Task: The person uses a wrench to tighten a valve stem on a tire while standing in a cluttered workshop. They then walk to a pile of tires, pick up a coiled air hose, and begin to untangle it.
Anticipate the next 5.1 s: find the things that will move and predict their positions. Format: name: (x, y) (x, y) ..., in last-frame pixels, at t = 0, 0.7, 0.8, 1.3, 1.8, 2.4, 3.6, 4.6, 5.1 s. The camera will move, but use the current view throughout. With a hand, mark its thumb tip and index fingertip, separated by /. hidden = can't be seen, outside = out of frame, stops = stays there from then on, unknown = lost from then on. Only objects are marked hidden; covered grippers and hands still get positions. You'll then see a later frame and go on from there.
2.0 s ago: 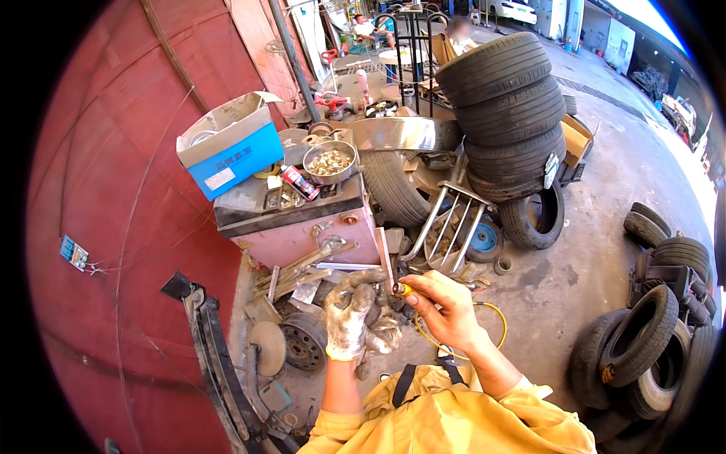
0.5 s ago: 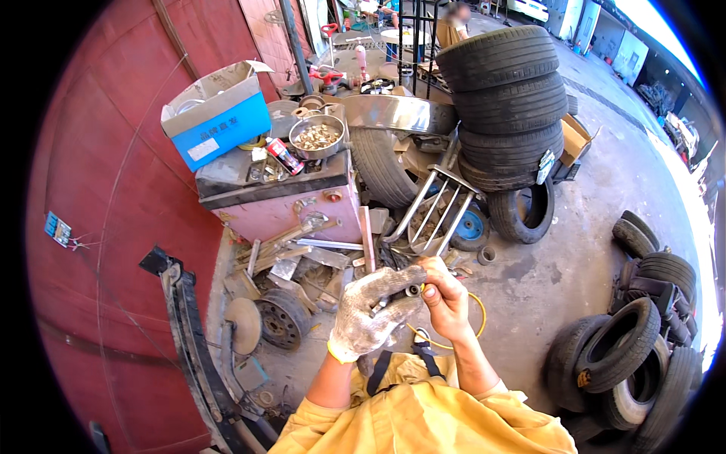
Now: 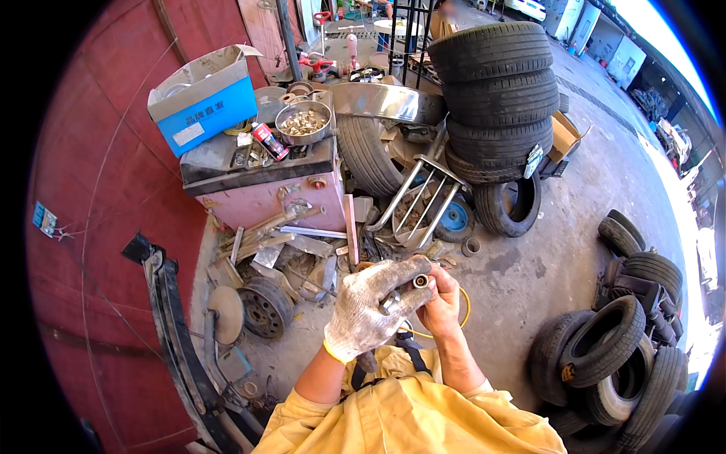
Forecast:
yellow air hose: (467, 312) (469, 315) (470, 314) (469, 317) (463, 319) (457, 324) (449, 331) (445, 327) (439, 330)
dark metal pneumatic tool: (399, 295) (387, 292) (383, 291) (375, 285) (366, 282) (348, 285) (341, 293) (338, 291) (327, 310)
loose dirty white work glove: (368, 359) (364, 360) (363, 360) (364, 349) (373, 320) (360, 324) (348, 336) (340, 339) (321, 360)
left hand: (426, 296)/(422, 268) (411, 290)/(407, 263) (409, 291)/(404, 263) (399, 283)/(393, 258) (389, 280)/(384, 257) (368, 278)/(366, 258) (367, 296)/(364, 267) (357, 287)/(355, 265) (349, 296)/(343, 280)
right hand: (425, 282)/(410, 271) (413, 281)/(403, 270) (410, 281)/(402, 269) (403, 275)/(396, 263) (392, 275)/(389, 262) (374, 287)/(382, 270) (372, 292)/(379, 276) (365, 293)/(372, 277) (355, 289)/(360, 274)

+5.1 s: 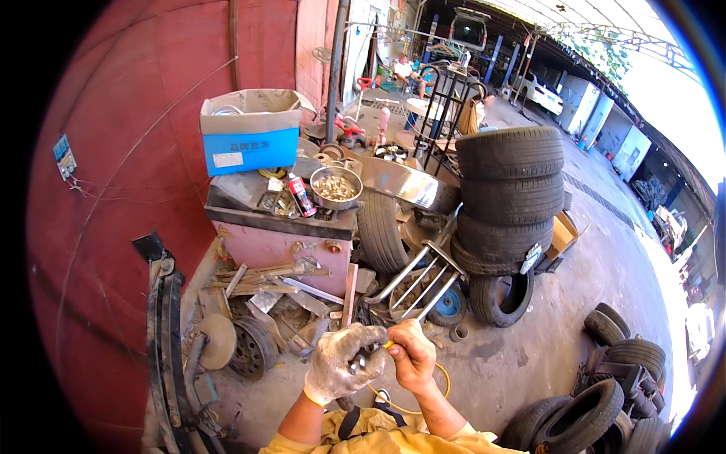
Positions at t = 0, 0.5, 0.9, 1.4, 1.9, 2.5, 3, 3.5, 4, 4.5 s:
yellow air hose: (448, 387) (460, 387) (462, 380) (467, 381) (463, 375) (459, 377) (454, 376) (458, 378) (463, 389) (463, 390)
dark metal pneumatic tool: (360, 360) (348, 355) (338, 396) (363, 395) (341, 366) (334, 372) (334, 376) (331, 372) (343, 359) hidden
loose dirty white work glove: (346, 401) (321, 396) (323, 423) (363, 419) (313, 413) (312, 419) (308, 417) (316, 413) hidden hidden
left hand: (380, 352)/(380, 337) (362, 345)/(364, 327) (362, 376)/(370, 364) (380, 365)/(384, 365) (367, 363)/(363, 349) (354, 366)/(352, 358) (349, 380)/(352, 375) (338, 375)/(345, 368) (356, 348)/(348, 347) (357, 343)/(351, 338)
right hand: (384, 347)/(388, 336) (369, 340)/(364, 336) (370, 370)/(375, 371) (400, 369)/(392, 392) (362, 373)/(374, 366) (359, 374)/(366, 363) (364, 377)/(365, 366) (358, 371)/(359, 362) (357, 353)/(361, 351) (356, 357)/(362, 354)

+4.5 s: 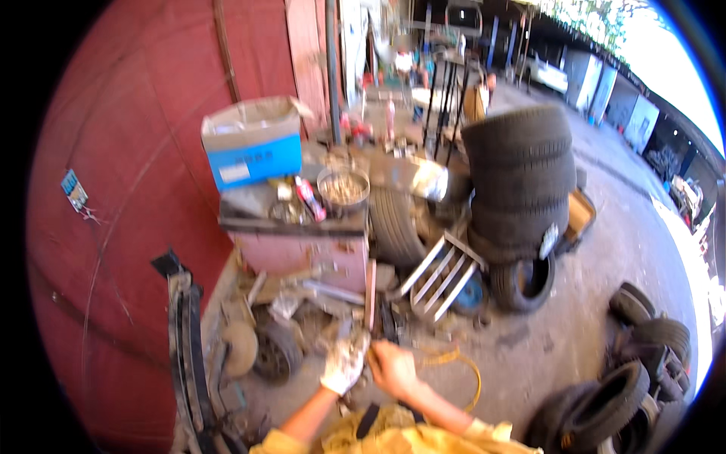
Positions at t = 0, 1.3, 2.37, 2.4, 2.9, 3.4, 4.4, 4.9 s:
yellow air hose: (478, 384) (476, 376) (480, 380) (480, 381) (460, 403) (477, 371) (476, 377) (458, 378)
dark metal pneumatic tool: hidden (364, 372) (367, 343) (367, 345) (367, 381) (371, 361) (379, 347) (369, 347)
loose dirty white work glove: hidden (372, 391) (369, 390) (369, 391) (368, 397) (374, 386) (378, 373) (365, 378)
left hand: (368, 341)/(363, 337) (372, 344)/(378, 337) (389, 331)/(385, 337) (388, 333)/(382, 341) (385, 349)/(388, 352) (374, 323)/(384, 329) (378, 308)/(384, 328) (364, 313)/(372, 330)
right hand: (368, 356)/(373, 352) (371, 362)/(373, 371) (386, 353)/(388, 353) (386, 354)/(389, 353) (390, 367)/(396, 359) (385, 343)/(390, 327) (388, 334)/(397, 324) (389, 339)/(393, 326)

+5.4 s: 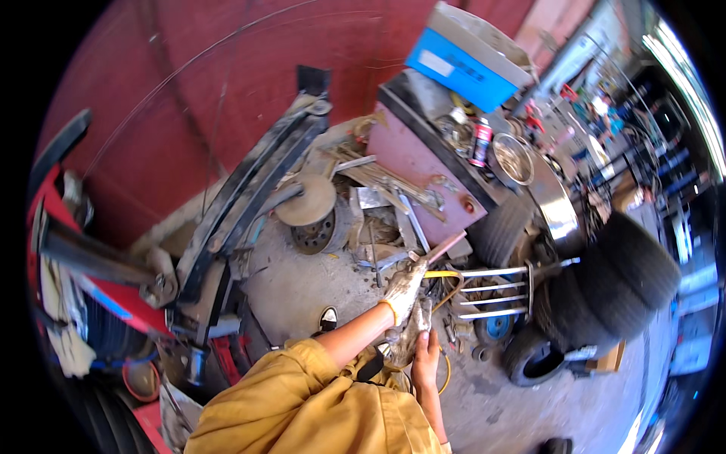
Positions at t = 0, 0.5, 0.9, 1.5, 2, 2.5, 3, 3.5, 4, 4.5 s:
yellow air hose: (447, 375) (406, 278) (456, 385) (429, 421) (435, 427) (466, 426) (341, 376) (300, 391) (311, 388) (328, 341)
dark metal pneumatic tool: (411, 304) (379, 296) (385, 286) (418, 319) (451, 357) (430, 355) (368, 380) (330, 416) (319, 411) (321, 367)
loose dirty white work glove: (411, 335) (397, 324) (416, 326) (434, 359) (473, 371) (509, 379) (355, 409) (317, 447) (163, 390) (236, 205)
left hand: (423, 261)/(426, 277) (380, 261)/(389, 272) (382, 253)/(387, 266) (434, 286)/(425, 302) (476, 336)/(478, 349) (439, 331)/(441, 341) (349, 362)/(368, 364) (310, 402)/(329, 399) (293, 393)/(311, 399) (301, 343)/(315, 354)
right hand: (421, 333)/(423, 324) (419, 334)/(415, 330) (429, 338)/(430, 330) (424, 335)/(417, 332) (434, 371)/(429, 370) (466, 378)/(471, 370) (379, 407)/(373, 396) (340, 433)/(342, 430) (254, 366)/(234, 327) (262, 205)/(263, 211)

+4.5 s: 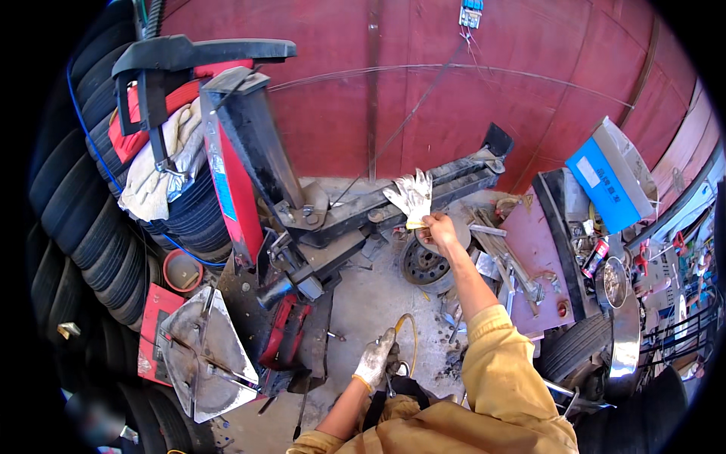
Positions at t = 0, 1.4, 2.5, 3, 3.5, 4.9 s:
yellow air hose: (414, 343) (437, 442) outside stops
dark metal pneumatic tool: (391, 360) (456, 318) (459, 346) (444, 349) stops
silver wrench: hidden (454, 353) (485, 350) (480, 351) (477, 349) (486, 352)
left hand: (392, 331)/(394, 347) (475, 302)/(473, 314) (473, 344)/(477, 345) (461, 348)/(457, 354) (460, 346)/(453, 357) (464, 349)/(452, 349)
right hand: (424, 213)/(421, 218) (446, 378)/(438, 374) (469, 352)/(477, 357) (464, 359)/(479, 363) (463, 360)/(479, 362) (472, 360)/(483, 364)

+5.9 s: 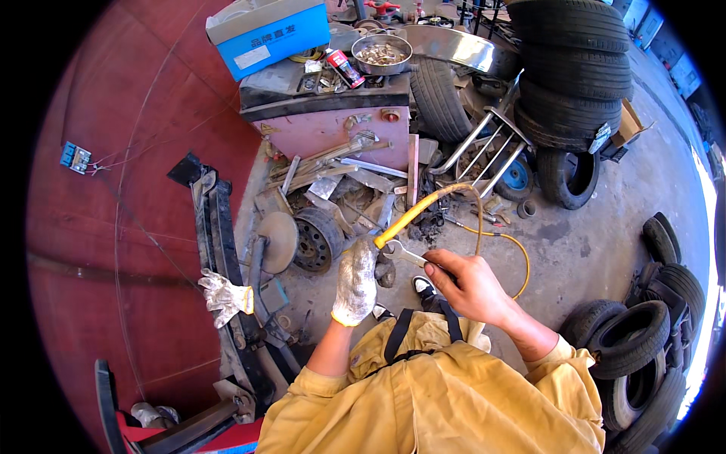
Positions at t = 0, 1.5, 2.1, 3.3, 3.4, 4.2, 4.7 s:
yellow air hose: (480, 221) (507, 316) (513, 326) (493, 293) (494, 300) (509, 315) (516, 315)
dark metal pneumatic tool: (381, 269) (372, 272) (370, 296) (382, 314) (382, 307) (375, 243) (371, 241)
silver wrench: (415, 258) (406, 263) (376, 289) (395, 307) (391, 300) (381, 250) (380, 251)
left hand: (361, 240)/(382, 255) (365, 245)/(373, 264) (369, 271)/(374, 288) (393, 288)/(391, 309) (385, 271)/(389, 298) (372, 228)/(374, 237) (373, 229)/(375, 247)
right hand: (431, 270)/(429, 264) (406, 269)/(415, 260) (377, 296)/(387, 285) (390, 315)/(397, 307) (390, 306)/(394, 298) (387, 256)/(387, 250) (378, 256)/(381, 254)

